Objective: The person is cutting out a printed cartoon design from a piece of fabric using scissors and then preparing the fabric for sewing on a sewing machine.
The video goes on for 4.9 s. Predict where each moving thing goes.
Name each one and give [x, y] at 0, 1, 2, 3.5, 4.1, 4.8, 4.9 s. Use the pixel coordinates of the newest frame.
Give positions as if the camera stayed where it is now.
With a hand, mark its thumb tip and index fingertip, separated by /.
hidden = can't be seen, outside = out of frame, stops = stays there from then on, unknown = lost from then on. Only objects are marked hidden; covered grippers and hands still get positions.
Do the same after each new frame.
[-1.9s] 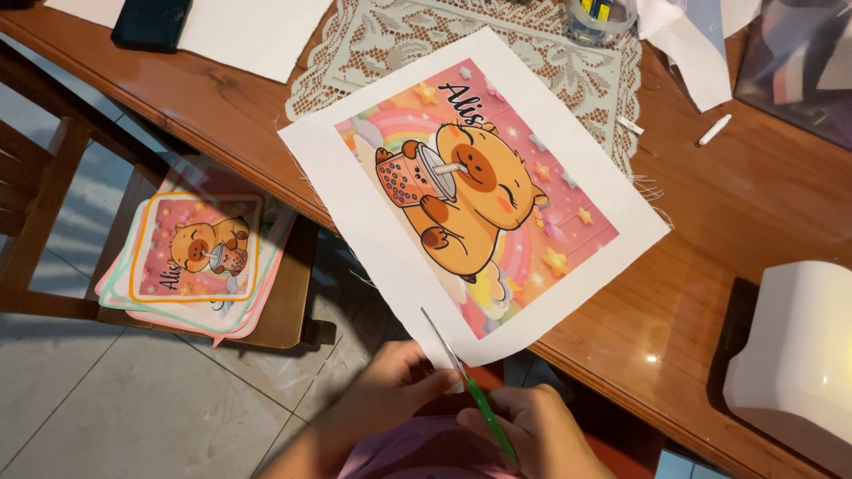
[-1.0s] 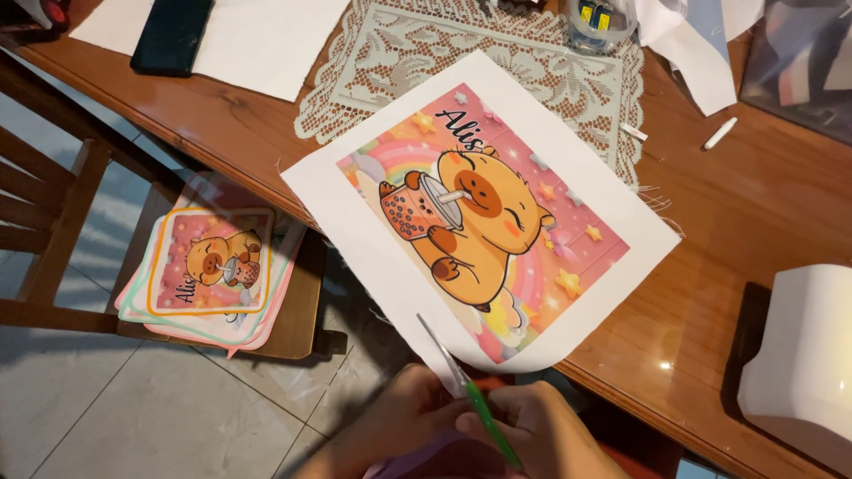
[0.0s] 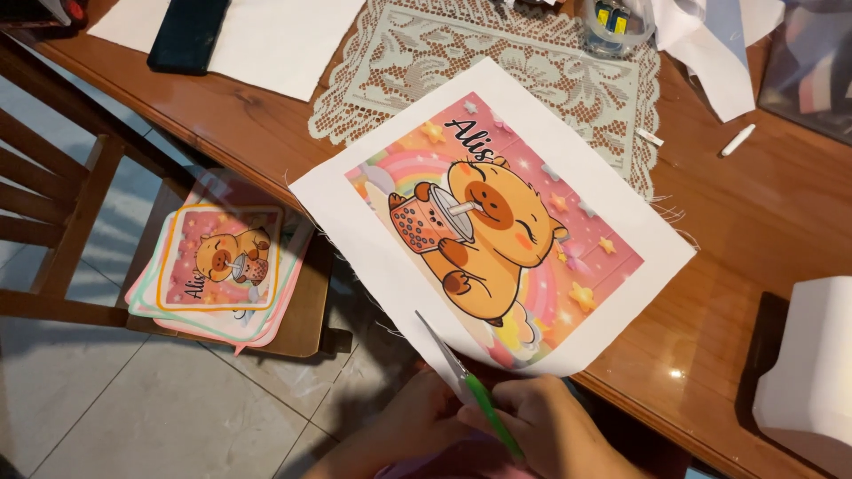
green-handled scissors: [471, 383] [462, 377] [449, 369] [420, 343] [408, 333] [401, 324] [401, 325]
left hand: [485, 416]/[465, 423] [431, 351]/[436, 375] [434, 355]/[426, 389] [441, 372]/[415, 395] [437, 376]/[429, 401] [447, 373]/[450, 399] [448, 372]/[451, 398]
right hand: [463, 413]/[497, 434] [451, 409]/[505, 425] [438, 401]/[483, 423] [397, 361]/[465, 411] [389, 361]/[449, 399] [384, 350]/[444, 386] [386, 350]/[447, 383]

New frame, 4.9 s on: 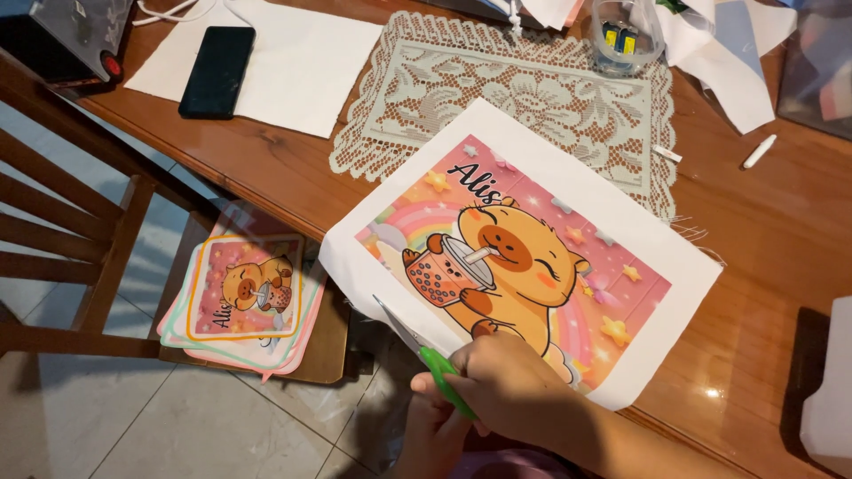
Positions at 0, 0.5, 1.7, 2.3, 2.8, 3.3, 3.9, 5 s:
green-handled scissors: [429, 357] [420, 351] [398, 345] [391, 337] [382, 331] [374, 325] [364, 318] [415, 320]
left hand: [476, 400]/[480, 427] [476, 410]/[474, 410] [487, 403]/[494, 393] [491, 399]/[507, 399] [493, 401]/[516, 399] [495, 406]/[496, 430] [495, 407]/[472, 439] [432, 438]/[402, 429]
right hand: [415, 382]/[478, 416] [400, 380]/[466, 404] [380, 367]/[462, 375] [373, 358]/[449, 371] [361, 351]/[431, 378] [351, 350]/[432, 364] [341, 341]/[419, 360] [401, 356]/[444, 326]

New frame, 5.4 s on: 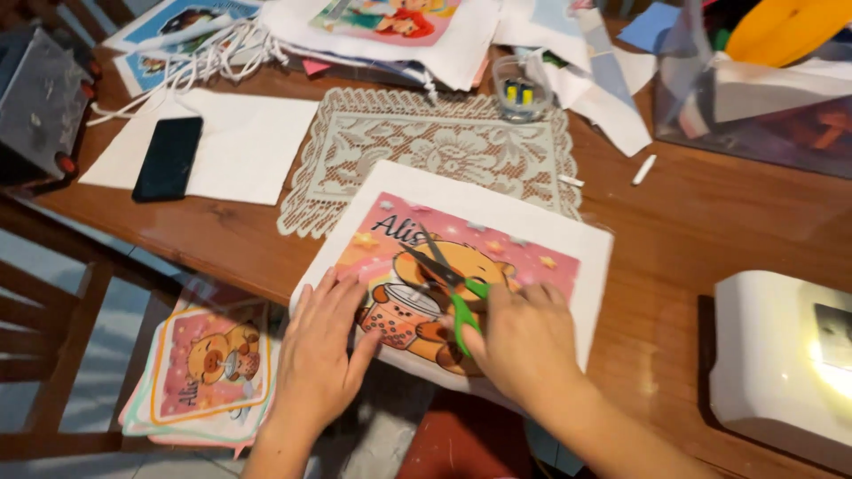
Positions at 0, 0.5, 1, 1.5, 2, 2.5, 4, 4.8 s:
green-handled scissors: [457, 298] [403, 219] [553, 440] [609, 436] [574, 447] [532, 460] [496, 449] [501, 456]
white fabric with capybara print: [453, 282] [422, 268] [437, 259] [468, 239] [508, 234] [476, 234] [461, 247] [463, 247]
left hand: [373, 333]/[362, 290] [436, 361]/[443, 325] [498, 300]/[498, 249] [554, 249]/[515, 206] [541, 276]/[535, 251] [415, 359]/[431, 381] [455, 393]/[464, 379] [458, 396]/[468, 381]
right hand: [450, 319]/[497, 311] [419, 259]/[439, 229] [559, 469]/[566, 467] [580, 424]/[570, 453] unknown

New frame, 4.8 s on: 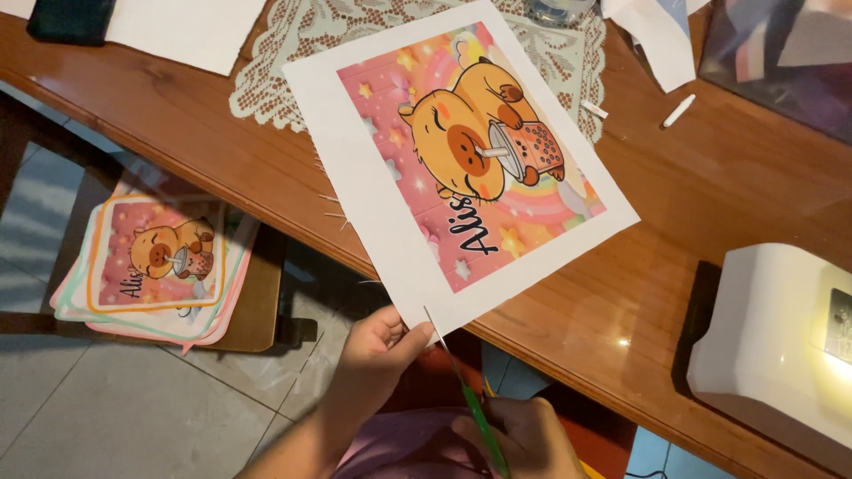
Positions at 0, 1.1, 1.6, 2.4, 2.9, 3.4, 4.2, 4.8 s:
green-handled scissors: [466, 390] [463, 382] [461, 381] [459, 374] [460, 374] [459, 373] [455, 373] [451, 367]
white fabric with capybara print: [463, 160] [470, 181] [474, 187] [476, 195] [478, 199] [476, 203] [476, 213] [476, 219]
left hand: [430, 327]/[442, 312] [443, 363]/[445, 362] [458, 375]/[480, 371] [467, 389]/[462, 400] [477, 387]/[475, 408] [482, 403]/[489, 405] [474, 412]/[493, 409] [473, 414]/[467, 398]
right hand: [461, 418]/[488, 451] [449, 413]/[495, 439] [453, 417]/[475, 438] [451, 413]/[443, 410] [454, 409]/[467, 424] [452, 408]/[483, 425] [447, 410]/[481, 430] [446, 404]/[459, 416]

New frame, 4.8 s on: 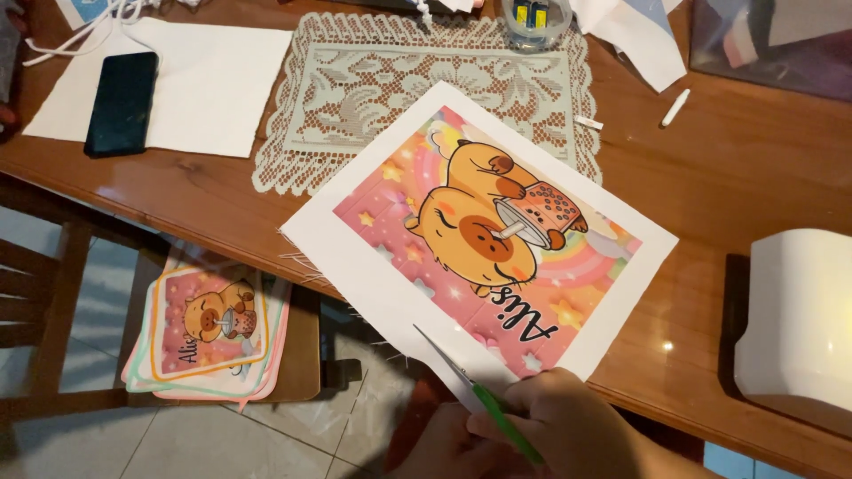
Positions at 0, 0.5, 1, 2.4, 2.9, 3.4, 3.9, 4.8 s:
green-handled scissors: [478, 390] [471, 381] [464, 378] [442, 366] [431, 361] [426, 358] [424, 362] [406, 363]
left hand: [506, 434]/[501, 418] [516, 451]/[531, 427] [517, 449]/[535, 431] unknown
right hand: [478, 427]/[494, 437] [469, 415]/[502, 428] [458, 415]/[508, 434] [433, 398]/[489, 422] [417, 396]/[489, 421] [411, 393]/[487, 409] [415, 396]/[475, 419] [390, 391]/[459, 424]

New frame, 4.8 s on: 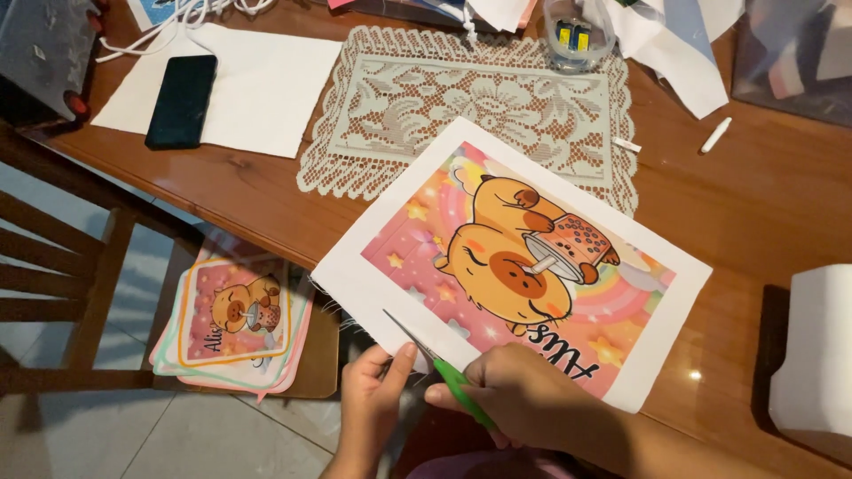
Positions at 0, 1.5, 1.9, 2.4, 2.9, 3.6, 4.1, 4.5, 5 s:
green-handled scissors: [443, 369] [413, 350] [412, 348] [405, 342] [395, 336] [385, 333] [374, 328] [369, 321] [364, 317]
white fabric strip: hidden hidden hidden hidden hidden hidden hidden [341, 310] [435, 382]
left hand: [411, 349]/[418, 356] [415, 356]/[421, 368] [417, 358]/[416, 373] [409, 366]/[408, 381] [409, 368]/[416, 373] [417, 368]/[435, 387] [416, 372]/[433, 389] [418, 371]/[429, 379] [424, 367]/[428, 379]
right hand: [426, 395]/[495, 434] [396, 380]/[467, 417] [393, 374]/[463, 418] [387, 369]/[453, 404] [378, 360]/[443, 394] [369, 356]/[431, 391] [359, 350]/[419, 384] [354, 344]/[416, 374] [346, 342]/[411, 366]

